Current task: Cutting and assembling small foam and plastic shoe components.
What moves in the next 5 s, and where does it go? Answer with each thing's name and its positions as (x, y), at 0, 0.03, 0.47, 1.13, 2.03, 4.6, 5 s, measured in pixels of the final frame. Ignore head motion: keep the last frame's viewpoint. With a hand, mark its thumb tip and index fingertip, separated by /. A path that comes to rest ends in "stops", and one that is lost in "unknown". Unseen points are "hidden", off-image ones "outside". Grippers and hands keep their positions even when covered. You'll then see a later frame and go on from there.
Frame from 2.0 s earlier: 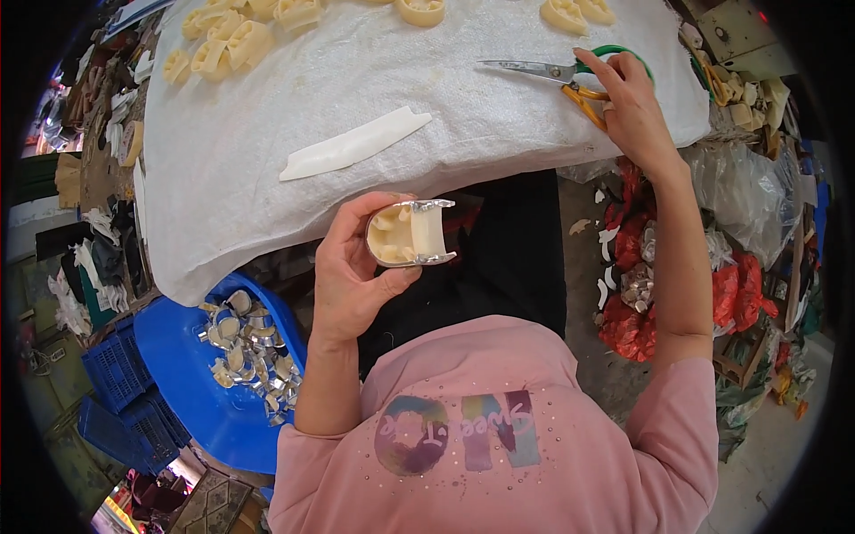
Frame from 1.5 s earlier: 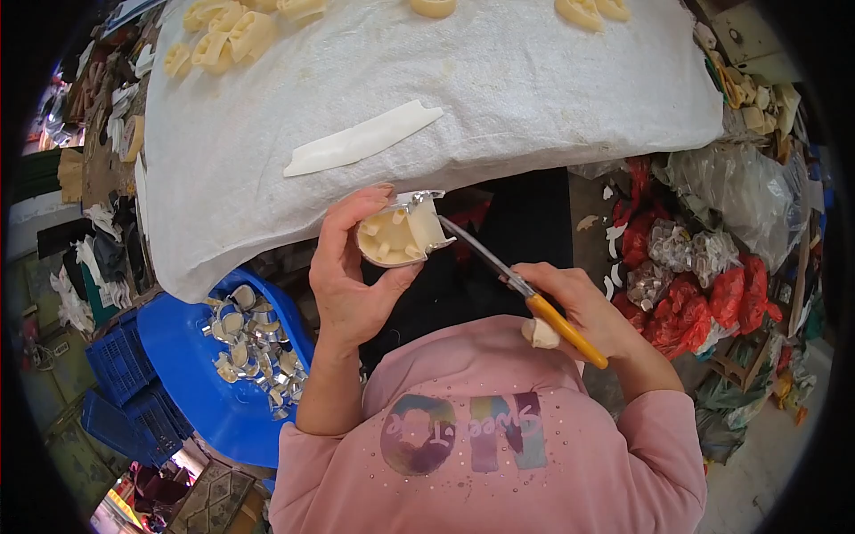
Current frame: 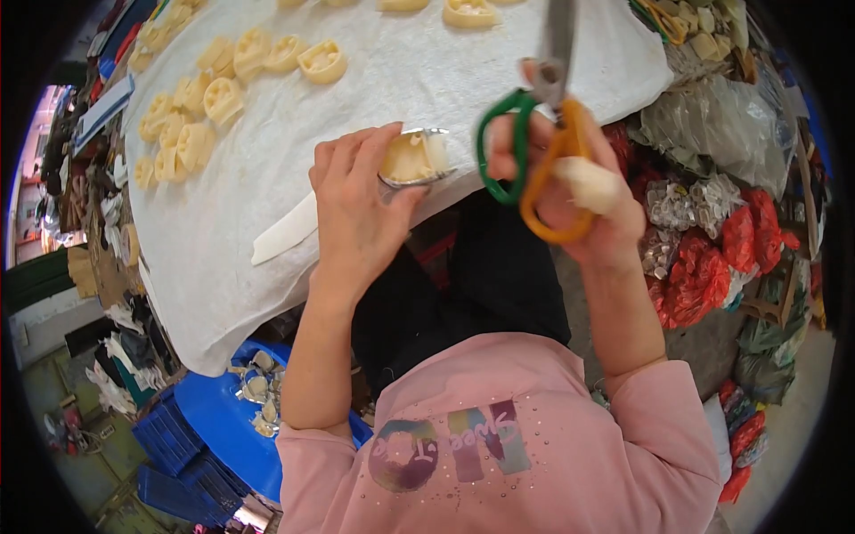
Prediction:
silver-wrapped plastic shoe heel: (413, 158) (418, 155) (426, 145) (422, 144) (419, 144) (262, 425) (259, 440)
green and yellow handled scissors: (548, 109) (535, 107) (518, 64) (519, 71) (545, 99) (496, 65) (496, 65)
white curved wrapping strip: (297, 227) (297, 227) (297, 227) (297, 227) (297, 227) (276, 244) (276, 252)
left hand: (405, 195)/(393, 139) (406, 186)/(398, 131) (405, 193)/(400, 129) (403, 187)/(396, 125) (393, 183)/(387, 128) (279, 414)/(253, 422) (266, 358)/(238, 354)
right hand: (559, 170)/(518, 84) (541, 164)/(510, 79) (498, 77)/(487, 47) (508, 87)/(507, 48) (518, 118)/(504, 71) (339, 210)/(318, 194) (335, 212)/(314, 211)

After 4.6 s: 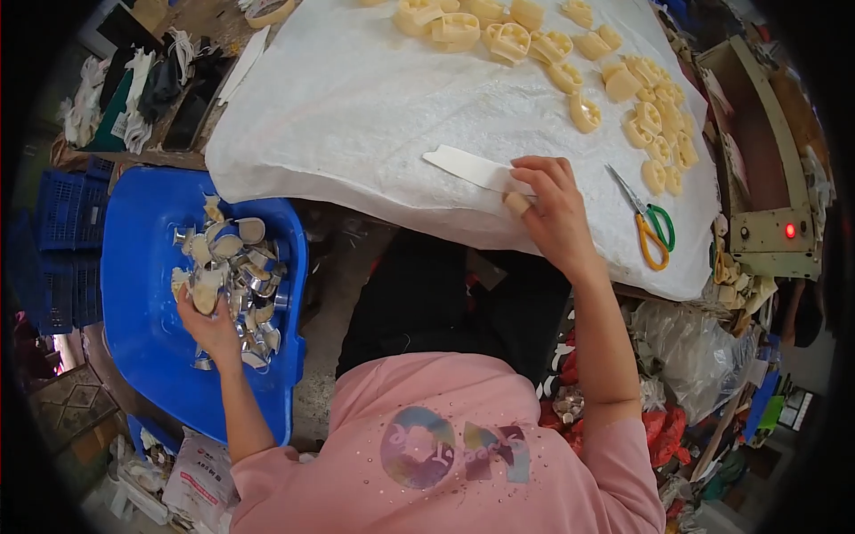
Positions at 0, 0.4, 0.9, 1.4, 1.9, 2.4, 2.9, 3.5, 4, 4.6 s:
silver-wrapped plastic shoe heel: (204, 290) (214, 306) hidden hidden hidden hidden hidden hidden hidden hidden
white curved wrapping strip: (488, 172) (479, 176) (497, 183) (499, 163) (501, 164) (511, 201) (527, 234) (531, 247) (538, 248) (535, 265)
cream plastic shoe heel: (584, 113) (584, 113) (584, 113) (580, 109) (597, 193) (623, 229) (560, 284) (561, 282) (545, 270) (536, 272)
left hand: (223, 293)/(190, 278) (314, 234)/(293, 204) (508, 181)/(532, 184) (492, 161)/(511, 165) (488, 160)/(507, 165) (483, 194)/(508, 188) (512, 233)/(533, 222) (516, 250)/(539, 230) (515, 255)/(530, 232) (508, 259)/(509, 254)
right hand: (518, 198)/(519, 174) (514, 196)/(503, 180) (529, 222)/(533, 195) (579, 115)/(596, 97) (603, 204)/(603, 173) (606, 244)/(640, 217) (559, 281)/(592, 275) (559, 281)/(591, 272) (544, 280)/(573, 264) (538, 295)/(537, 275)

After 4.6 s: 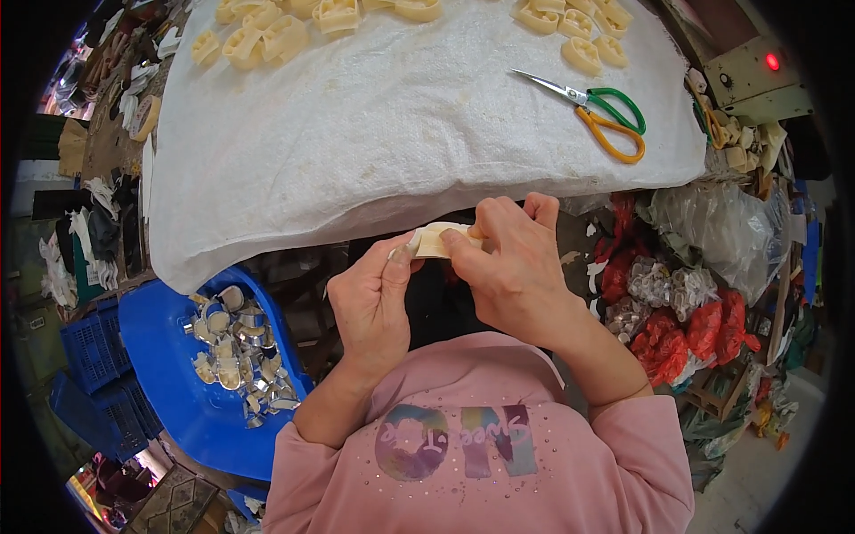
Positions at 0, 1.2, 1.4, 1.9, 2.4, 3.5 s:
white curved wrapping strip: (430, 242) (440, 253) (443, 254) (453, 255) (455, 263) (443, 242)
cream plastic shoe heel: (454, 240) (461, 270) (463, 271) (472, 270) (476, 278) (464, 261)
left hand: (401, 247)/(416, 234) (441, 258)/(463, 254) (448, 262)/(470, 258) (444, 275)/(441, 259) (455, 267)/(449, 258) (459, 284)/(444, 283)
right hand: (471, 263)/(451, 246) (469, 284)/(455, 267) (472, 284)/(459, 272) (473, 280)/(466, 254) (478, 288)/(470, 268) (479, 288)/(458, 271)

